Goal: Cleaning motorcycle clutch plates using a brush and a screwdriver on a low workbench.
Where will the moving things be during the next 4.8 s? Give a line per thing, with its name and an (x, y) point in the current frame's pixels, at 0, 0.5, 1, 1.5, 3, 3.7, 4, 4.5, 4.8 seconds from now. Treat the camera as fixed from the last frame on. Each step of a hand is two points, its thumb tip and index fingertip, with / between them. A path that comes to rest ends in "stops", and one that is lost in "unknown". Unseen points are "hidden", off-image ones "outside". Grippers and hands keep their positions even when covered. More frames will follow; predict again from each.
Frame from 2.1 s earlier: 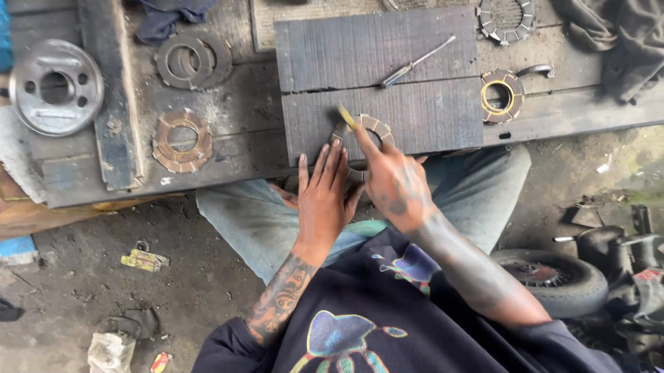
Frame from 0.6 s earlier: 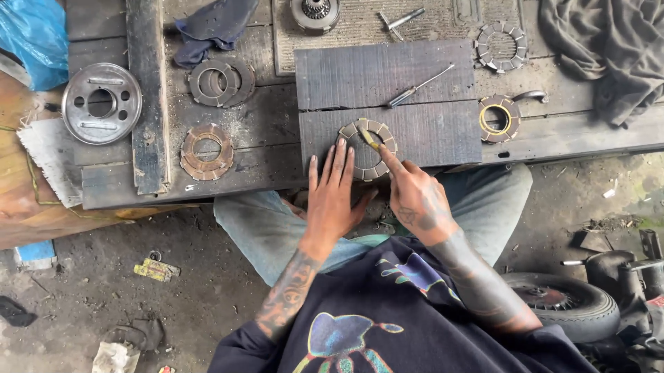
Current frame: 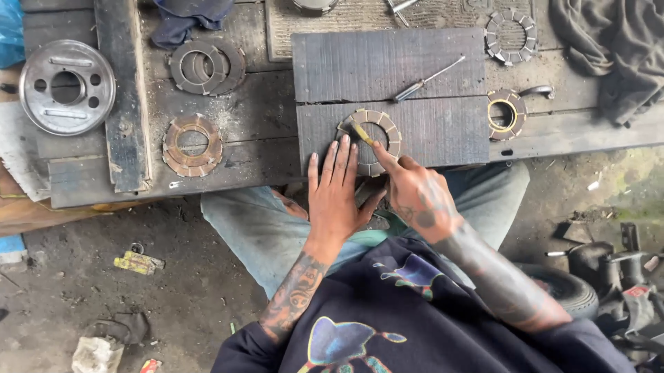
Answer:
yellow-handled brush: (365, 137) (360, 126) (355, 115) (386, 165) (387, 162) (445, 139) (387, 157) (422, 129) (425, 125)
segmented clutch friction plate: (369, 142) (371, 140) (370, 142) (376, 144) (367, 135) (343, 150) stops
left hand: (384, 192)/(355, 145) (376, 198)/(357, 149) (380, 202)/(359, 149) (356, 157)/(341, 124) (356, 164)/(352, 131) (351, 185)/(334, 170) (363, 184)/(347, 171) (352, 182)/(351, 171) (351, 180)/(349, 171)
right hand: (399, 179)/(378, 145) (386, 178)/(367, 135) (383, 155)/(364, 118) (407, 205)/(396, 168) (406, 175)/(400, 159) (463, 147)/(463, 142) (405, 162)/(404, 157) (437, 132)/(439, 129) (443, 129)/(443, 124)

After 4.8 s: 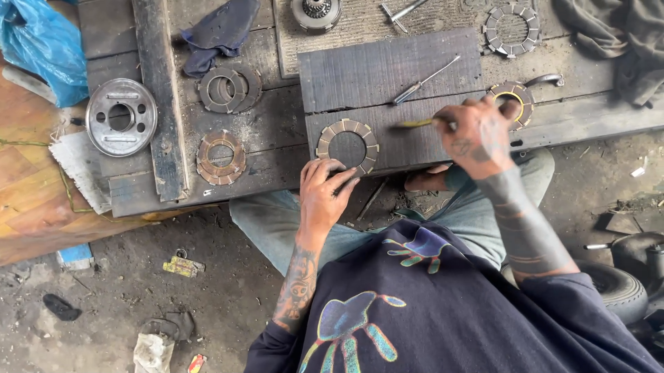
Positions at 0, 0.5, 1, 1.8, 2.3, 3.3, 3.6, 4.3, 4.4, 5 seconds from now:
yellow-handled brush: (423, 122) (417, 124) (413, 119) (415, 109) (416, 113) (406, 138) (403, 143) (401, 151) (415, 151) (479, 159)
segmented clutch friction plate: (348, 148) (344, 145) (359, 142) (360, 143) (360, 142) (360, 143) (360, 143) (361, 144) (359, 144) (372, 149)
left hand: (357, 177)/(354, 170) (342, 180)/(346, 162) (366, 173)/(366, 161) (365, 173)/(366, 161) (366, 174)/(366, 162) (365, 174)/(365, 162) (365, 174)/(366, 162) (368, 175)/(367, 161) (370, 176)/(366, 162) (356, 128)/(352, 122)
right hand: (440, 124)/(440, 120) (430, 124)/(432, 120) (427, 120)/(428, 116) (427, 112)/(430, 107) (432, 115)/(433, 108) (418, 138)/(419, 132) (415, 145)/(415, 140) (415, 156)/(417, 150) (431, 155)/(431, 149) (487, 163)/(486, 160)

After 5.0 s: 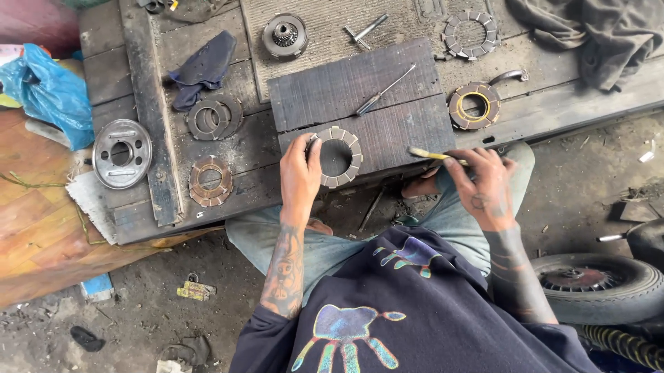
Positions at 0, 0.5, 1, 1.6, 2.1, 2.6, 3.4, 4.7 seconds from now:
yellow-handled brush: (438, 156) (368, 141) (364, 148) (374, 140) (368, 149) (409, 112) (388, 126) (391, 144)
segmented clutch friction plate: (335, 157) (337, 156) (335, 156) (335, 155) (337, 158) (337, 161) (341, 154) (348, 152)
left hand: (316, 139)/(315, 134) (359, 179)/(324, 136) (359, 181)/(323, 136) (362, 179)/(322, 137) (363, 180)/(318, 144) (352, 190)/(317, 148) (364, 180)/(317, 153) (347, 186)/(333, 158)
right hand: (445, 160)/(446, 157) (382, 143)/(385, 139) (377, 146)/(379, 144) (390, 140)/(392, 135) (384, 148)/(386, 147) (421, 115)/(423, 110) (403, 126)/(403, 124) (406, 147)/(411, 141)

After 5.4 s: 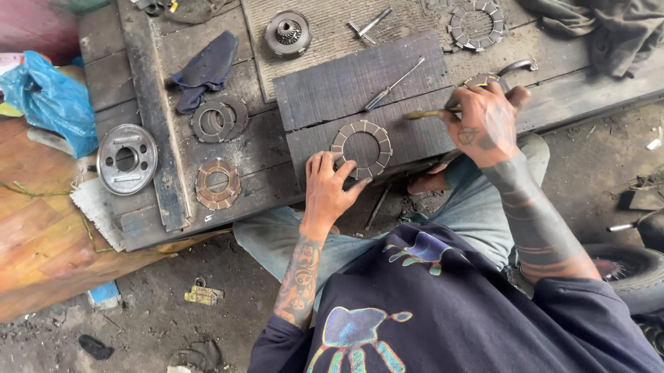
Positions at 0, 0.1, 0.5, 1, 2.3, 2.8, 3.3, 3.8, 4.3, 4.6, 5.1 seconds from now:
yellow-handled brush: (436, 113) (402, 138) (407, 135) (403, 131) (407, 141) (416, 138) (463, 102) (396, 148) (427, 119) (432, 122) (398, 146)
segmented clutch friction plate: (362, 149) (359, 151) (355, 155) (349, 153) (399, 130) (392, 136) (375, 145) (362, 151) (357, 152) (358, 153) (352, 148)
left hand: (368, 181)/(352, 166) (370, 180)/(355, 169) (378, 182)/(359, 174) (383, 176)/(359, 172) (369, 161)/(382, 135) (380, 168)/(375, 152) (377, 181)/(367, 166) (380, 180)/(365, 171) (378, 181)/(362, 171) (361, 189)/(356, 175) (373, 176)/(361, 168)
right hand: (449, 119)/(455, 112) (417, 143)/(421, 136) (422, 135)/(426, 131) (419, 133)/(424, 127) (417, 139)/(430, 124) (422, 139)/(428, 131) (479, 109)/(484, 101) (406, 151)/(413, 142) (438, 126)/(444, 117) (443, 127)/(452, 120) (413, 150)/(417, 144)

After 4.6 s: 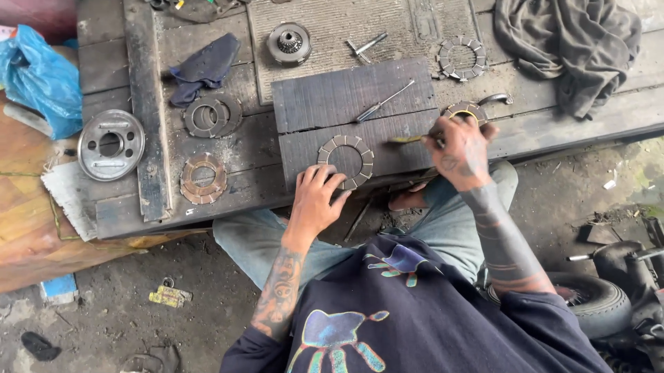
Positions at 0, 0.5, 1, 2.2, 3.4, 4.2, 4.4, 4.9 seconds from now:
yellow-handled brush: (417, 138) (384, 157) (408, 136) (384, 159) (439, 172) (513, 48) (520, 59) (413, 135)
segmented clutch friction plate: (345, 162) (340, 157) (341, 157) (336, 156) (392, 181) (461, 55) stops
left hand: (347, 194)/(343, 181) (359, 182)/(349, 174) (347, 186)/(342, 180) (338, 184)/(326, 159) (393, 166)/(397, 171) (246, 192)/(238, 179) (226, 201)/(216, 193) (227, 196)/(208, 187)
right hand: (427, 144)/(435, 137) (398, 163)/(402, 157) (418, 143)/(423, 135) (401, 166)/(405, 161) (420, 172)/(426, 169) (492, 56)/(495, 57) (500, 65)/(501, 66) (410, 137)/(412, 135)

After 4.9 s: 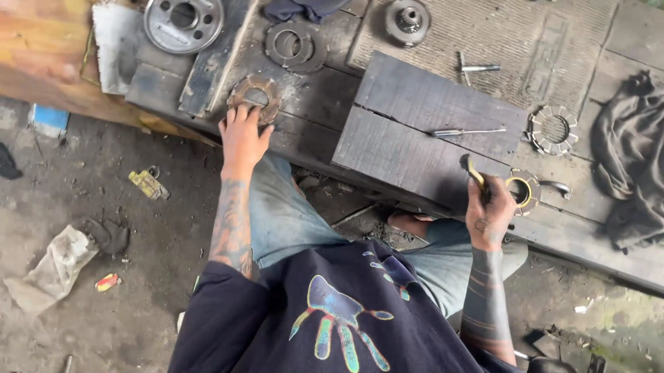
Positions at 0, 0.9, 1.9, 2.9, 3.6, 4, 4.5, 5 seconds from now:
yellow-handled brush: (477, 177) (472, 180) (467, 140) (467, 183) (470, 189) (456, 191) (446, 182) (460, 171)
brown clutch plate with brass rim: (254, 99) (374, 152) (389, 163) (398, 177) (398, 157) (401, 158) (416, 162) (415, 163)
left hand: (271, 130)/(258, 111) (370, 183)/(368, 167) (389, 194)/(391, 144) (388, 160)/(381, 183) (385, 178)/(401, 169) (392, 187)/(402, 141) (404, 192)/(408, 145) (402, 191)/(407, 153)
right hand: (474, 178)/(476, 177) (467, 182)/(471, 178) (471, 152)/(470, 136) (474, 195)/(469, 181) (478, 199)/(471, 185) (449, 191)/(450, 184) (436, 183)/(441, 182) (456, 175)/(462, 173)

